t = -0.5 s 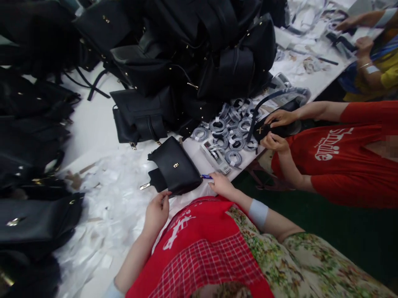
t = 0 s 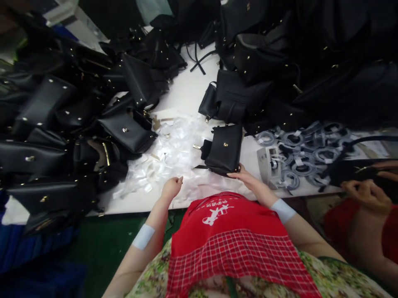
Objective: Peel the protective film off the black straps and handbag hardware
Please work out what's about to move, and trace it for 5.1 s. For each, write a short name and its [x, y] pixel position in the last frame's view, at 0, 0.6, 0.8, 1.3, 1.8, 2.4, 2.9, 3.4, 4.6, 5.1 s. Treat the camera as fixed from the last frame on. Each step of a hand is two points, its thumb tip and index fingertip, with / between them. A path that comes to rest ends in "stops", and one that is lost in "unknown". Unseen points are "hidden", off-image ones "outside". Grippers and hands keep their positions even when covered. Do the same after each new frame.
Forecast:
small black handbag with gold clasp: [218, 142] [204, 128] [202, 131] [196, 129] stops
heap of white protective film scraps: [174, 153] [174, 153] [174, 153] [167, 155] [177, 150] [181, 142] [178, 145] [175, 149] stops
left hand: [183, 177]/[182, 185] [178, 200]/[176, 205] [170, 199]/[169, 202] [143, 192]/[144, 194] [143, 198]/[147, 198] [145, 201]/[148, 201] unknown

